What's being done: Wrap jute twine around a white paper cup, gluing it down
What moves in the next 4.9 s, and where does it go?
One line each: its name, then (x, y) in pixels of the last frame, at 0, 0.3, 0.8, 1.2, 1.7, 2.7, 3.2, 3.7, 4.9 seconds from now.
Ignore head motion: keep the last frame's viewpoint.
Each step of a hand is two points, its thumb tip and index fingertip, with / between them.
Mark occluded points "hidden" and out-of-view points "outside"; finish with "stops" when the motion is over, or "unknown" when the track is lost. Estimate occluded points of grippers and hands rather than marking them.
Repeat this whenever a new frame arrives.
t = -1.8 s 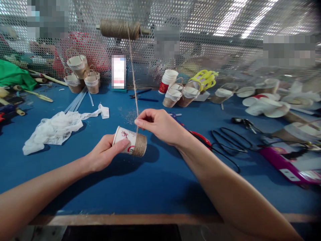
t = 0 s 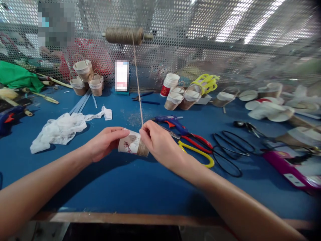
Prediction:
white paper cup partly wrapped in twine: (134, 143) (135, 146) (135, 145) (135, 146) (135, 146) (136, 145) (135, 147) (139, 156) (132, 146)
strand of jute twine: (141, 115) (142, 117) (144, 118) (144, 118) (144, 118) (138, 118) (133, 95) hidden (129, 118)
left hand: (131, 130)/(132, 137) (125, 127)/(122, 132) (116, 120)/(115, 129) (122, 124)/(118, 129) (125, 125)/(125, 135) (141, 150)/(138, 141) (140, 158)/(140, 146) (141, 167)/(144, 153) (140, 142)/(137, 141)
right hand: (142, 130)/(144, 135) (143, 135)/(144, 139) (144, 137)/(145, 141) (144, 137)/(146, 142) (144, 138)/(146, 143) (140, 115)/(141, 122) (137, 71)/(131, 71) unknown

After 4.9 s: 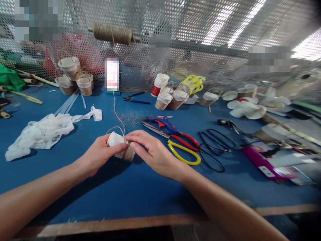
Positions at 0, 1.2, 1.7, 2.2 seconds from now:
blue hot glue gun: (161, 123) (164, 126) (163, 139) (162, 143)
left hand: (129, 143)/(126, 141) (127, 149)/(126, 140) stops
right hand: (134, 141)/(127, 137) (158, 143)/(155, 142) (155, 149)/(155, 151) (159, 154)/(153, 155)

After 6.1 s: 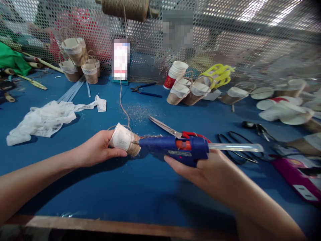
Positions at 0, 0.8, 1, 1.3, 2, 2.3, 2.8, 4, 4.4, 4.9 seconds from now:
white paper cup partly wrapped in twine: (125, 141) (125, 141) (126, 141) (125, 144) (127, 145) (133, 153) (130, 157) (133, 158) (132, 157) (128, 153)
blue hot glue gun: (178, 147) (176, 140) (173, 138) (182, 116) (167, 112) (177, 117) stops
strand of jute twine: (124, 110) (124, 110) (124, 110) (124, 110) (124, 110) (123, 120) (148, 114) (139, 122) (137, 123) (134, 121)
left hand: (129, 153)/(137, 142) (129, 156)/(134, 145) (130, 154)/(134, 148) (129, 157)/(131, 154) (129, 161)/(128, 161) (131, 173)/(133, 172) (133, 163)/(133, 165) (132, 174)/(128, 178) (132, 170)/(131, 173) (130, 146)/(132, 153)
right hand: (178, 152)/(169, 162) (190, 149)/(166, 150) (173, 146)/(167, 156) (173, 123)/(180, 128) (159, 113)/(160, 121) (131, 128)/(127, 136) (152, 118)/(150, 123) (137, 133)/(138, 140) (133, 136)/(135, 143) (131, 138)/(131, 143)

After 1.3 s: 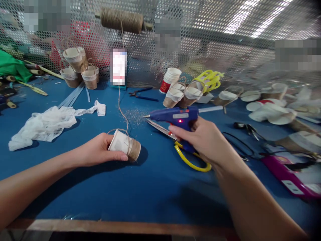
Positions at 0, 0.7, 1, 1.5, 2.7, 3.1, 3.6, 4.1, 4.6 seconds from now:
white paper cup partly wrapped in twine: (125, 146) (127, 147) (132, 155) (130, 158) (132, 159) (132, 158) (128, 154) (120, 138) (124, 128)
blue hot glue gun: (177, 118) (163, 115) (172, 120) stops
strand of jute twine: (123, 115) (123, 115) (123, 123) (146, 118) (137, 125) (135, 126) (132, 125) (126, 116) (126, 116)
left hand: (128, 158)/(131, 155) (129, 162)/(128, 163) (131, 174)/(132, 173) (133, 163)/(133, 165) (132, 174)/(128, 178) (132, 170)/(131, 173) (130, 147)/(132, 154) (125, 131)/(132, 133) (108, 114)/(109, 117)
right hand: (169, 126)/(175, 130) (156, 116)/(157, 124) (130, 131)/(127, 139) (149, 121)/(147, 126) (136, 135)/(136, 142) (132, 138)/(134, 145) (130, 141)/(130, 145) (134, 133)/(139, 140) (137, 139)/(142, 144)

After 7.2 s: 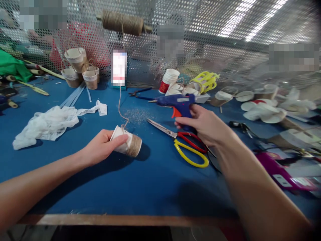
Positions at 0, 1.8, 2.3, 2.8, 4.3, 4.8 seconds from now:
blue hot glue gun: (178, 104) hidden (171, 149) (174, 144) hidden (179, 148)
left hand: (129, 138)/(128, 148) (128, 133)/(130, 143) (129, 135)/(132, 144) (129, 137)/(129, 149) (128, 147)/(122, 158) (128, 139)/(132, 150)

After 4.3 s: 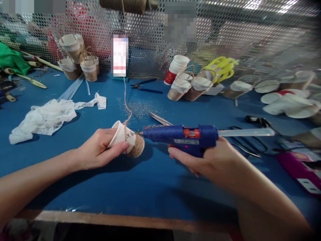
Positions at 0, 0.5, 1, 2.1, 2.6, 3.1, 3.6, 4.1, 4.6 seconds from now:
white paper cup partly wrapped in twine: (127, 140) (126, 137) (125, 138) (126, 136) (129, 142) (131, 150) (133, 154) stops
blue hot glue gun: hidden (185, 146) (182, 151) (180, 107) (169, 108) (180, 113) stops
strand of jute twine: (128, 110) (128, 110) (128, 110) (128, 110) (128, 110) (134, 115) (138, 114) (137, 118) (136, 119)
left hand: (126, 143)/(120, 155) (127, 134)/(131, 147) (127, 129)/(138, 139) (125, 137)/(132, 130) (128, 149)/(135, 141) (127, 161)/(136, 156) (129, 160)/(140, 156) (130, 166)/(133, 165) (128, 166)/(129, 169)

